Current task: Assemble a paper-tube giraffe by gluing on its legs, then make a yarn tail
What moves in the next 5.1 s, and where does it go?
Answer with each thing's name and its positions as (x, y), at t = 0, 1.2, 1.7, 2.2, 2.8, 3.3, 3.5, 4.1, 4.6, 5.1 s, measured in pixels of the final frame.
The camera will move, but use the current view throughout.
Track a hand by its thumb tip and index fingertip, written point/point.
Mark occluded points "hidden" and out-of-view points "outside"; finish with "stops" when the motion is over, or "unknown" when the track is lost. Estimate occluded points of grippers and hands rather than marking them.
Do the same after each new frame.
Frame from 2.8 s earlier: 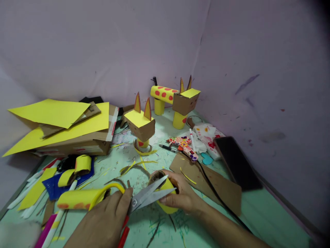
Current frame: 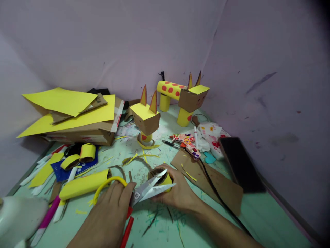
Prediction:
scissors with red and yellow handles: (135, 196) (137, 203) (126, 180) (137, 194) (142, 194) (141, 197) (141, 198) (126, 178) (137, 190) (140, 194)
short plain yellow tube: (162, 180) (161, 186) (163, 174) (165, 174) (165, 179) (163, 180) (163, 181) (164, 173) (164, 174) (163, 175)
left hand: (118, 210)/(134, 186) (117, 209)/(135, 193) (125, 192)/(133, 177) (119, 201)/(134, 181) (123, 200)/(139, 184) (122, 204)/(140, 189) (121, 207)/(139, 192) (128, 188)/(133, 180) (123, 200)/(137, 178) (123, 203)/(138, 181)
right hand: (152, 201)/(150, 176) (155, 205)/(151, 182) (155, 186)/(156, 164) (157, 188)/(156, 168) (159, 196)/(154, 182) (159, 198)/(155, 186) (159, 196)/(154, 184) (155, 183)/(158, 169) (157, 187)/(155, 163) (156, 192)/(153, 173)

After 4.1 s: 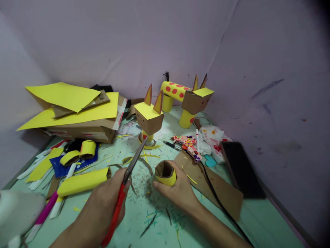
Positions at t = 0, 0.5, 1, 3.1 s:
scissors with red and yellow handles: (126, 177) (137, 190) (140, 194) (128, 190)
left hand: (128, 187)/(134, 180) (123, 199)/(137, 178) (122, 202)/(138, 180) (117, 204)/(132, 184)
right hand: (156, 184)/(159, 169) (158, 187)/(156, 164) (156, 193)/(154, 174) (155, 186)/(161, 168)

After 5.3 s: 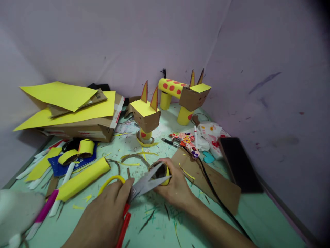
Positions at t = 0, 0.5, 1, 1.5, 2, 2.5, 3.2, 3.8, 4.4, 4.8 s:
scissors with red and yellow handles: (132, 192) (139, 194) (139, 194) (140, 198) (139, 209) (142, 203) (146, 208) (124, 182) (84, 182) (84, 182)
short plain yellow tube: (161, 174) (161, 178) (160, 176) (160, 175) (159, 177) (159, 177) (160, 178) (158, 176) (160, 170) (141, 168)
left hand: (116, 204)/(131, 182) (120, 202)/(134, 181) (116, 203)/(130, 187) (115, 206)/(131, 191) (119, 217)/(133, 204) (119, 212)/(133, 192) (119, 215)/(132, 196) (116, 188)/(118, 178) (116, 185)/(114, 168) (142, 174)/(141, 152)
right hand: (151, 186)/(154, 167) (149, 192)/(155, 171) (151, 188)/(155, 171) (154, 184)/(155, 170) (154, 186)/(156, 171) (154, 186)/(156, 171) (157, 183)/(157, 173) (148, 188)/(156, 166) (154, 183)/(158, 158) (158, 173)/(160, 148)

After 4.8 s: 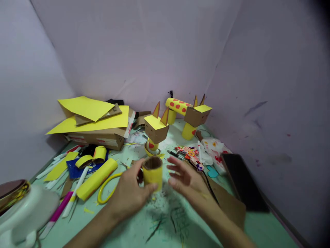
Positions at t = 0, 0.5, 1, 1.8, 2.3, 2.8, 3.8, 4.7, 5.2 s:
short plain yellow tube: (153, 174) (128, 147) (136, 146) (148, 159) (145, 155) (145, 156) (137, 151) (129, 147) (127, 146)
cardboard giraffe head on a yellow tube: (156, 130) (155, 130) (165, 124) (159, 131) (158, 131) (160, 136) (165, 121) (165, 126) (158, 120)
left hand: (154, 179)/(153, 159) (133, 146)/(127, 141) (138, 145)/(138, 139) (151, 158)/(153, 152) (149, 156)/(150, 152) (148, 157)/(149, 155) (142, 153)/(141, 145) (133, 150)/(131, 140) (130, 150)/(128, 141)
right hand: (168, 178)/(169, 157) (149, 144)/(157, 133) (168, 137)/(167, 137) (164, 148)/(160, 143) (161, 148)/(158, 146) (159, 148)/(157, 149) (163, 140)/(164, 131) (166, 134)/(168, 120) (151, 129)/(173, 111)

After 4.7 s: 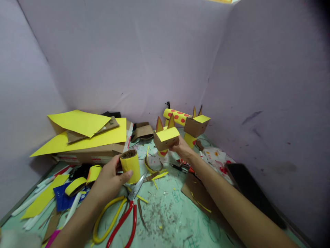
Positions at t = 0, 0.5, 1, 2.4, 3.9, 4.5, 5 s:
short plain yellow tube: (130, 166) (129, 166) (165, 197) (124, 165) stops
cardboard giraffe head on a yellow tube: (167, 139) (159, 134) (172, 133) (182, 186) (175, 182) (163, 201) (171, 177)
long yellow tube with orange spots: (90, 210) (90, 210) (90, 210) (94, 205) (141, 213) (132, 214) (111, 208)
left hand: (135, 171)/(132, 158) (133, 170)/(130, 159) (166, 210)/(167, 186) (105, 202)/(102, 185) (150, 215)/(149, 189) (135, 223)/(145, 198) (132, 194)/(138, 187)
right hand: (169, 147)/(169, 132) (152, 143)/(174, 123) (168, 139)/(185, 120) (197, 179)/(193, 175) (186, 175)/(177, 170) (174, 207)/(169, 171) (179, 180)/(177, 158)

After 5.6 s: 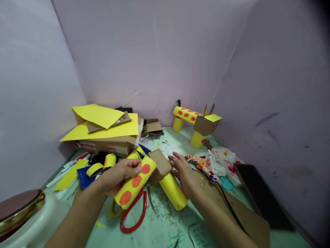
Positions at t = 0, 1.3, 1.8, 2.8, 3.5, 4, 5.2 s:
cardboard giraffe head on a yellow tube: (162, 171) (162, 171) (162, 171) (161, 171) (177, 168) (222, 144) (193, 169)
long yellow tube with orange spots: (136, 182) (157, 174) (156, 181) (132, 167) (144, 171) (122, 160) (156, 162)
right hand: (171, 159)/(172, 153) (168, 180)/(170, 161) (168, 183)/(166, 164) (170, 166)/(168, 162) (190, 183)/(171, 160) (227, 155)/(222, 144) (193, 182)/(184, 159)

